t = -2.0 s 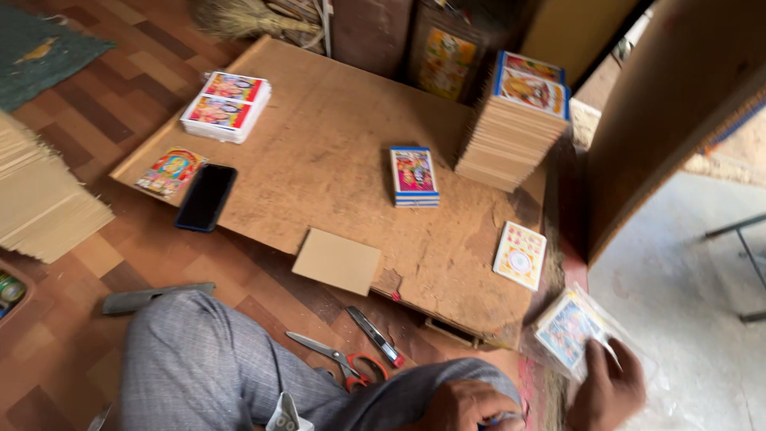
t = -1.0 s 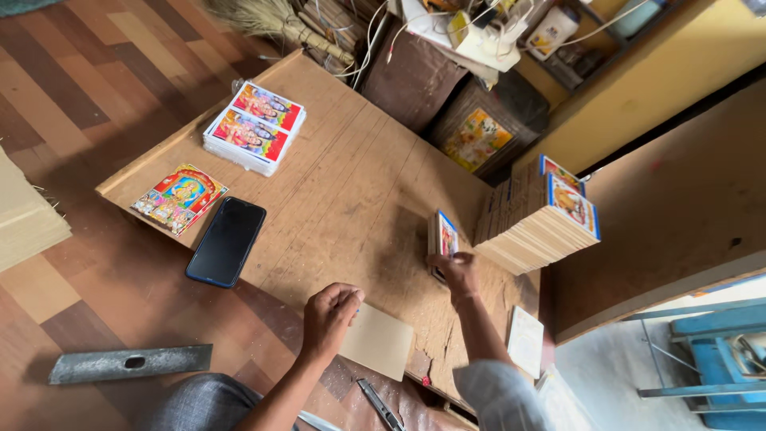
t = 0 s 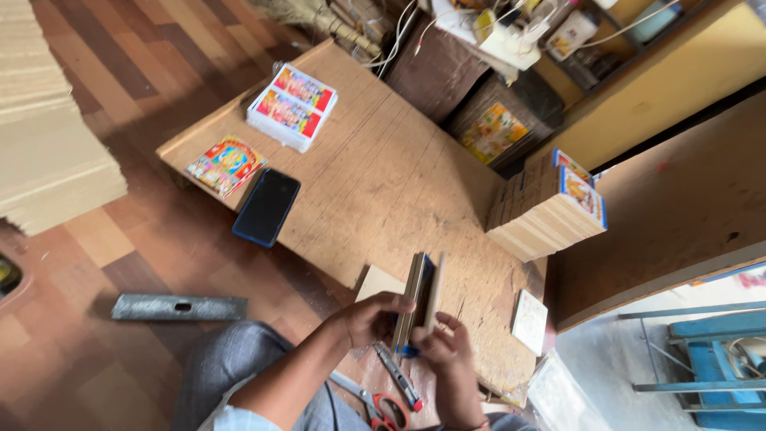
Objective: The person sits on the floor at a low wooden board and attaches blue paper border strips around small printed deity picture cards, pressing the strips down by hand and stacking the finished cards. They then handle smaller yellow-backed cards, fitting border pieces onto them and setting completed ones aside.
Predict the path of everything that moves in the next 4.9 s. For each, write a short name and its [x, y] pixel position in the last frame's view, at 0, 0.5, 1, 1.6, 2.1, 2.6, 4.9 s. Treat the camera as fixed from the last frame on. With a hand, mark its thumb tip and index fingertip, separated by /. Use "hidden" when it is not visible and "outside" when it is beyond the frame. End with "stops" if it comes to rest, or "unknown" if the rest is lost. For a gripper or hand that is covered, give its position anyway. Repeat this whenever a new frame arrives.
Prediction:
small stack of blue-bordered deity plaques: [419, 302] [420, 308] [422, 307] [420, 311] [419, 293] [414, 295] [586, 163]
left hand: [408, 301]/[418, 316] [415, 315]/[418, 324] [416, 317]/[418, 323] [404, 305]/[399, 272] [396, 295]/[385, 263] [393, 297]/[381, 263] unknown
right hand: [425, 335]/[435, 318] [408, 348]/[430, 323] [409, 344]/[421, 320] [443, 334]/[418, 309] [430, 323]/[444, 290] [424, 322]/[437, 301] [609, 179]/[607, 186]

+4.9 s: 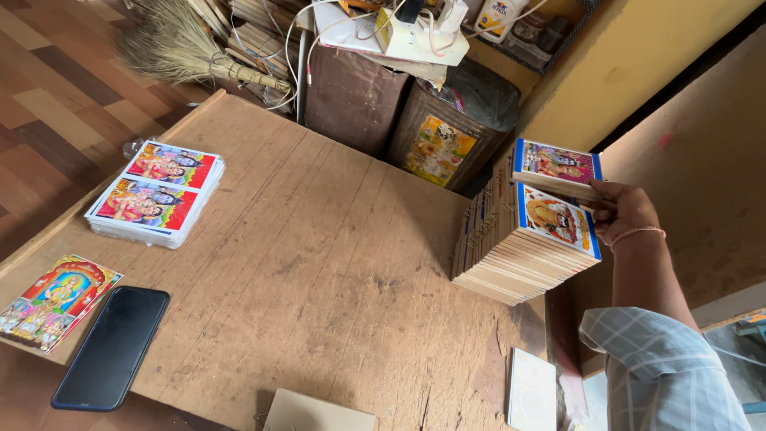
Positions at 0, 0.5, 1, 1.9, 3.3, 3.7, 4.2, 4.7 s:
plain brown backing board: [318, 414] [318, 414] [318, 414] [316, 418] outside stops
yellow yantra picture card: [531, 390] [531, 390] [531, 390] [531, 390] [532, 395] [535, 392] [524, 365] [390, 396]
right hand: [597, 180]/[597, 189] [588, 190]/[592, 203] [544, 337]/[542, 319] outside/[353, 430] [528, 424]/outside [555, 418]/[562, 422] [538, 392]/[541, 394] [434, 423]/[437, 398]

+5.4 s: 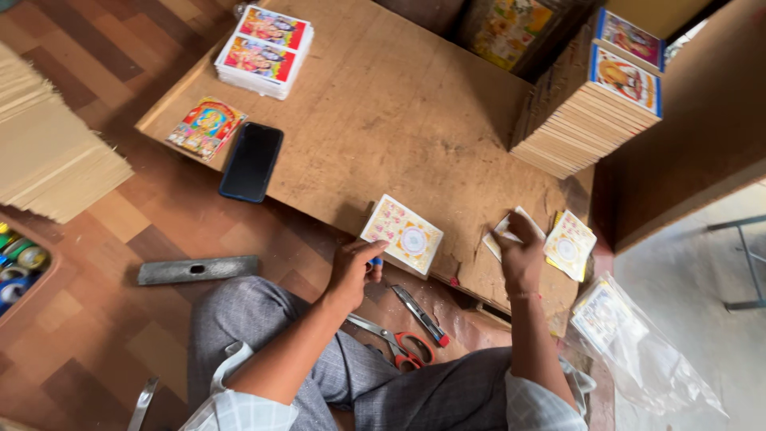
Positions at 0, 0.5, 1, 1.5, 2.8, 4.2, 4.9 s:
small blue tape roll: [375, 261] [375, 263] [351, 259] [365, 259] hidden hidden hidden
left hand: [382, 243]/[383, 252] [383, 247]/[380, 257] [353, 236]/[356, 249] [371, 239]/[368, 251] [379, 246]/[373, 248] [379, 246]/[374, 251] [377, 248]/[370, 256]
right hand: [486, 237]/[505, 218] [415, 276]/[428, 226] [415, 271]/[421, 228] [412, 275]/[413, 232] [427, 262]/[432, 253] [420, 257]/[426, 254] [426, 267]/[428, 249]

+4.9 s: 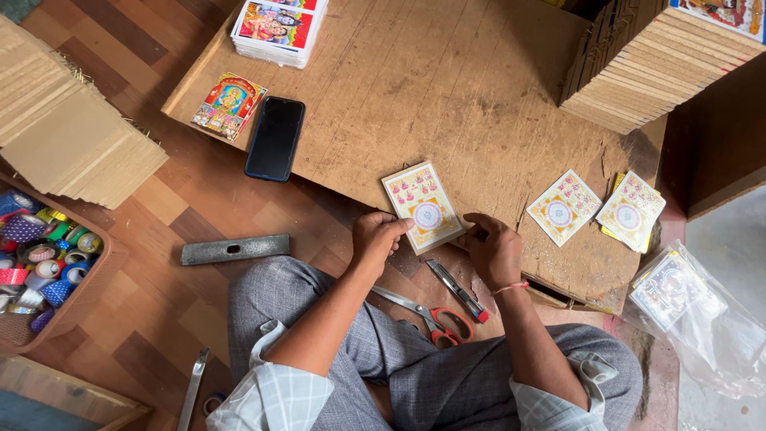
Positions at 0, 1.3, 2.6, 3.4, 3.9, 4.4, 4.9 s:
left hand: [411, 221]/[404, 229] [415, 222]/[408, 227] [408, 211]/[407, 227] [431, 264]/[428, 218] [436, 268]/[431, 233] [433, 255]/[421, 269] [427, 246]/[413, 258]
right hand: [464, 240]/[466, 220] [437, 249]/[430, 223] [469, 231]/[479, 207] [444, 254]/[432, 248] [448, 255]/[440, 255] [467, 236]/[467, 231] [470, 220]/[473, 219]

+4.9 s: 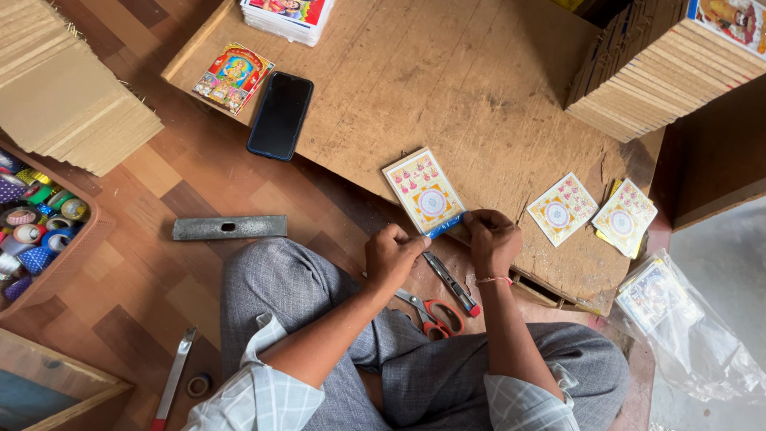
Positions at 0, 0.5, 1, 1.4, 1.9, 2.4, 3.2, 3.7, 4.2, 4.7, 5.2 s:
utility knife with red end: [451, 284] [451, 284] [451, 284] [451, 284] [451, 284] [436, 262] [434, 246] [436, 245] [437, 240] [453, 297] [453, 297]
left hand: [426, 238]/[411, 248] [424, 238]/[421, 243] [424, 237]/[420, 244] [422, 240]/[423, 243] [418, 238]/[422, 241] [420, 229]/[413, 226] [421, 226]/[426, 203] [424, 226]/[427, 202] [421, 228]/[427, 203] [414, 221]/[425, 204] [392, 190]/[392, 181]
right hand: [470, 215]/[472, 214] [468, 215]/[471, 216] [469, 215]/[483, 205] [470, 213]/[469, 211] [426, 238]/[472, 213] [442, 277]/[453, 265] [441, 257]/[431, 227] [443, 257]/[432, 227] [438, 254]/[428, 224] [439, 236]/[460, 219] [442, 233]/[465, 189]

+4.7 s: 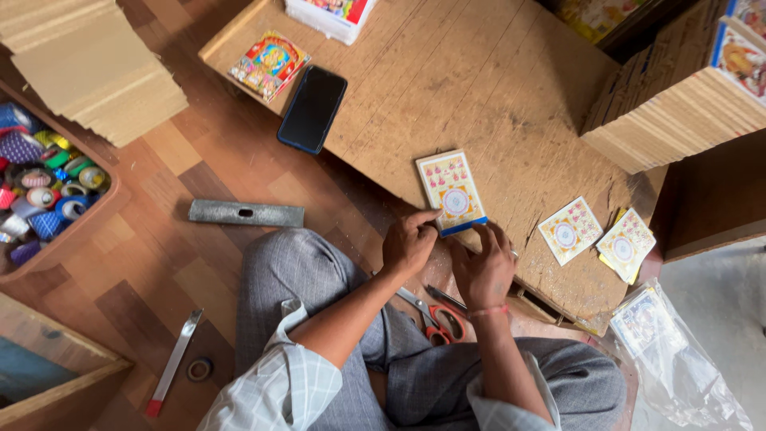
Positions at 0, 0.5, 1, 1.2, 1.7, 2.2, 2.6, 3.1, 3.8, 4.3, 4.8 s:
small blue tape roll: hidden hidden hidden [412, 238] [453, 250] [451, 257] [447, 253] [441, 245] stops
left hand: [428, 227]/[440, 211] [411, 195]/[410, 186] [412, 195]/[404, 207] [417, 216]/[418, 219] [453, 260]/[458, 221] [454, 268]/[456, 223] [452, 257]/[436, 262] [446, 246]/[426, 258] [443, 244]/[437, 251] stops
right hand: [450, 244]/[473, 229] [454, 241]/[480, 201] [438, 248]/[450, 228] [467, 235]/[474, 212] [484, 258]/[473, 249] [463, 259]/[459, 255] [478, 243]/[476, 241] [488, 226]/[488, 225] [484, 224]/[485, 224] [483, 224]/[491, 217] [480, 224]/[483, 219]

